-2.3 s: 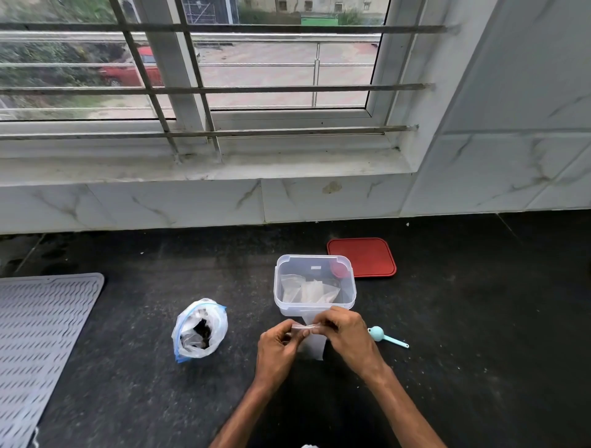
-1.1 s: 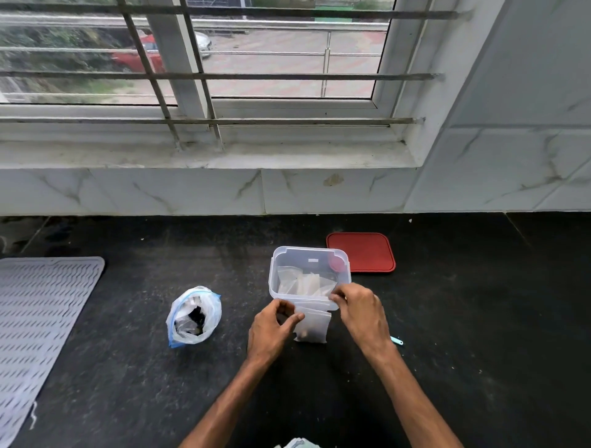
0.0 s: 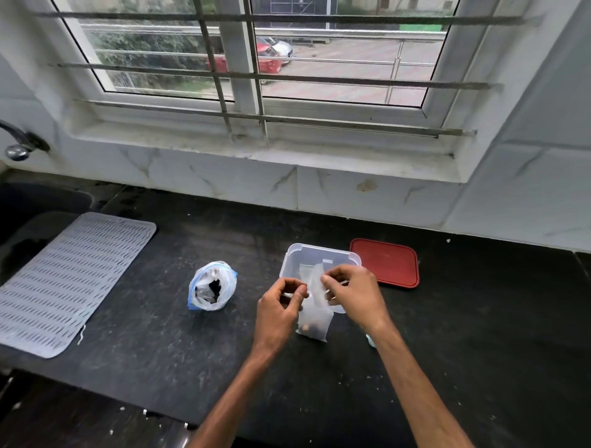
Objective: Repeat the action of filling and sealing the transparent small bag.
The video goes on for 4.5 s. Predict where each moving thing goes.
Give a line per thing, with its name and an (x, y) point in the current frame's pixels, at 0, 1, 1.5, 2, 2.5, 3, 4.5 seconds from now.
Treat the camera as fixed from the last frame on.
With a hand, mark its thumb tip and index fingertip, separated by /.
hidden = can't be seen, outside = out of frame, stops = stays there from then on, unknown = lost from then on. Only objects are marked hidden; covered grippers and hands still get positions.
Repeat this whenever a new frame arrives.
small transparent zip bag: (318, 285) (288, 300) (264, 295) (261, 297) (247, 305) (250, 315) (297, 328)
left hand: (304, 287)/(304, 291) (281, 281)/(276, 287) (250, 281)/(245, 288) (244, 287)/(237, 290) (254, 326)/(250, 296) (245, 318)/(247, 306) (292, 359)/(278, 310)
right hand: (325, 278)/(324, 281) (292, 293)/(282, 287) (273, 298)/(259, 278) (248, 306)/(256, 303) (245, 322)/(227, 320) (222, 338)/(223, 327) (304, 330)/(290, 321)

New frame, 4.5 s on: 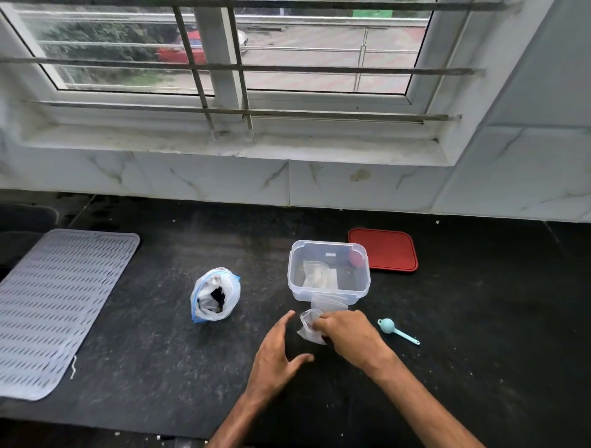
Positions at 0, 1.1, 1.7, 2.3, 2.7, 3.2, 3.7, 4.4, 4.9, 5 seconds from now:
light blue measuring scoop: (395, 330) (384, 269) (212, 300) (206, 300) (209, 298) (211, 297) (209, 299) (218, 293) (213, 302) (213, 301)
blue-trimmed plastic bag with dark contents: (215, 295) (215, 295) (213, 295) (203, 296) (208, 299) (206, 298) stops
left hand: (314, 358)/(291, 310) (249, 299)/(241, 281) (196, 308)/(196, 313) (191, 292)/(188, 292) (193, 294)/(198, 295) (200, 299)/(197, 289) (189, 304)/(187, 291) (191, 310)/(187, 306) (208, 300)/(196, 303) (200, 306)/(199, 304)
right hand: (324, 328)/(308, 320) (387, 271)/(383, 260) (221, 300)/(222, 295) (213, 302)/(213, 306) (212, 302)/(212, 310) (215, 301)/(213, 306) (218, 305)/(216, 309) (226, 290)/(228, 292) (218, 307)/(213, 314) (222, 307)/(215, 314)

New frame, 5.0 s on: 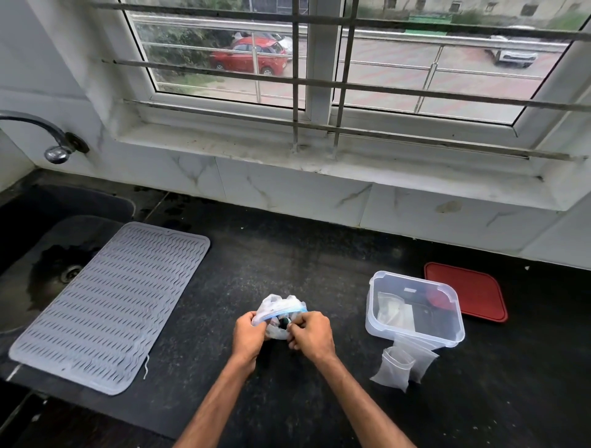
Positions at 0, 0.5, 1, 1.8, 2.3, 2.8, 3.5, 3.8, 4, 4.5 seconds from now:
small transparent zip bag: (394, 369) (394, 369) (394, 369) (399, 370) (409, 380) (405, 379) (400, 376) stops
light blue measuring scoop: (286, 322) (292, 318) (329, 316) (437, 352) (436, 375) (441, 366) (281, 305) (275, 305) stops
blue-trimmed plastic bag with dark contents: (279, 316) (277, 316) (275, 306) (275, 306) (275, 306) (275, 306) (270, 302) (271, 306) stops
left hand: (273, 326)/(271, 323) (263, 324)/(255, 315) (260, 311)/(244, 294) (423, 380)/(400, 355) (433, 386)/(417, 360) (434, 400)/(400, 353) (266, 302)/(248, 297) (252, 316)/(257, 310) (252, 320)/(258, 314) (265, 312)/(265, 308)
right hand: (296, 331)/(290, 338) (302, 323)/(297, 326) (336, 318)/(334, 322) (442, 353)/(441, 355) (433, 375)/(428, 365) (438, 362)/(438, 362) (286, 306)/(283, 302) (287, 306)/(286, 310) (283, 304)/(281, 305) (284, 314)/(279, 315)

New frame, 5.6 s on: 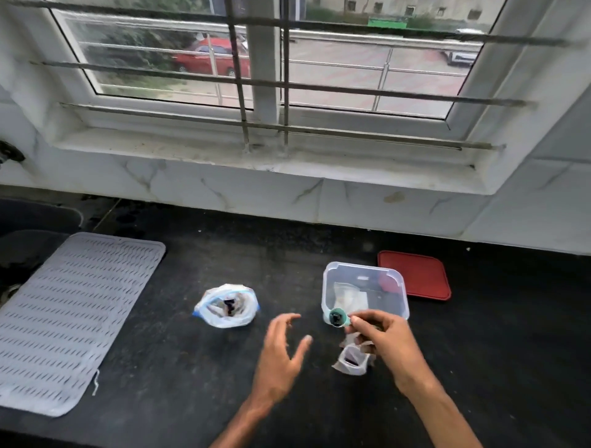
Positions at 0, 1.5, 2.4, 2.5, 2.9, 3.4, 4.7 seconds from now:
small transparent zip bag: (352, 360) (385, 371) (373, 368) (372, 367) (361, 366) (350, 354) (357, 366)
light blue measuring scoop: (340, 319) (428, 344) stops
left hand: (309, 339)/(300, 318) (383, 369)/(378, 362) (363, 361)/(360, 356) (361, 360)/(358, 357) (350, 358)/(350, 354) (347, 354)/(343, 337) (358, 343)/(354, 341)
right hand: (352, 323)/(349, 322) (435, 350)/(434, 349) (371, 363)/(369, 351) (370, 362)/(368, 352) (353, 359)/(357, 357) (358, 349)/(363, 353) (353, 343)/(357, 342)

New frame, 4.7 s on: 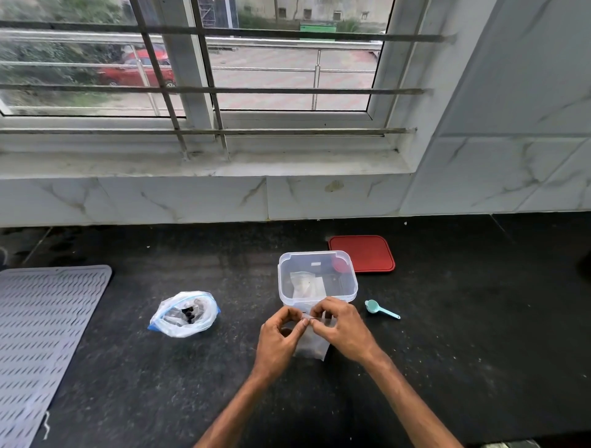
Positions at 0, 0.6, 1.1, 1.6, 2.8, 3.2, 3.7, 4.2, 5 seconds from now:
small transparent zip bag: (312, 340) (324, 332) (321, 329) (319, 328) (321, 307) stops
small transparent zip bag: (303, 285) (303, 285) (303, 285) (303, 285) (303, 285) (299, 276) (297, 306) (298, 324) (271, 338)
left hand: (310, 319)/(307, 319) (309, 326)/(308, 324) (310, 319)/(309, 317) (318, 332)/(303, 308) (276, 305)/(275, 300) (255, 334)/(255, 328) (335, 323)/(307, 281) (320, 322)/(303, 312) (282, 347)/(286, 329)
right hand: (307, 321)/(311, 319) (331, 323)/(327, 318) (333, 316)/(336, 315) (326, 324)/(337, 310) (308, 271)/(303, 258) (302, 270)/(301, 262) (317, 318)/(296, 316) (312, 352)/(310, 334) (280, 369)/(267, 367)

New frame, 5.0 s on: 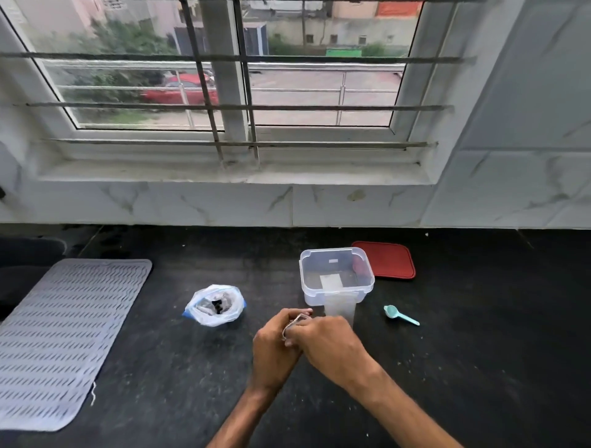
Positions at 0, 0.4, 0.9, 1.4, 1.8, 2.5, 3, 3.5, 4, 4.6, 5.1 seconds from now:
small transparent zip bag: (295, 328) (326, 329) (336, 330) stops
light blue measuring scoop: (398, 314) (398, 314) (398, 314) (391, 311) (386, 288) (240, 303) (217, 308) (221, 318) (224, 319) stops
blue-trimmed plastic bag with dark contents: (215, 305) (215, 305) (215, 305) (215, 305) (215, 305) (216, 304) (206, 317) (211, 322) (214, 321) stops
left hand: (304, 334)/(309, 317) (334, 351)/(321, 310) (340, 346)/(320, 310) (340, 324)/(324, 294) (333, 336)/(327, 304) (215, 308)/(195, 321) (196, 324)/(194, 326) (206, 317)/(208, 318) (201, 321)/(203, 318) (215, 318)/(209, 313) (206, 318)/(197, 316)
right hand: (302, 354)/(291, 349) (338, 335)/(321, 329) (358, 328)/(340, 321) (395, 305)/(398, 300) (395, 292)/(400, 290) (248, 305)/(250, 304) (222, 308)/(227, 310) (227, 316)/(227, 320) (230, 318)/(228, 320) (232, 322)/(231, 322) (233, 317)/(235, 318)

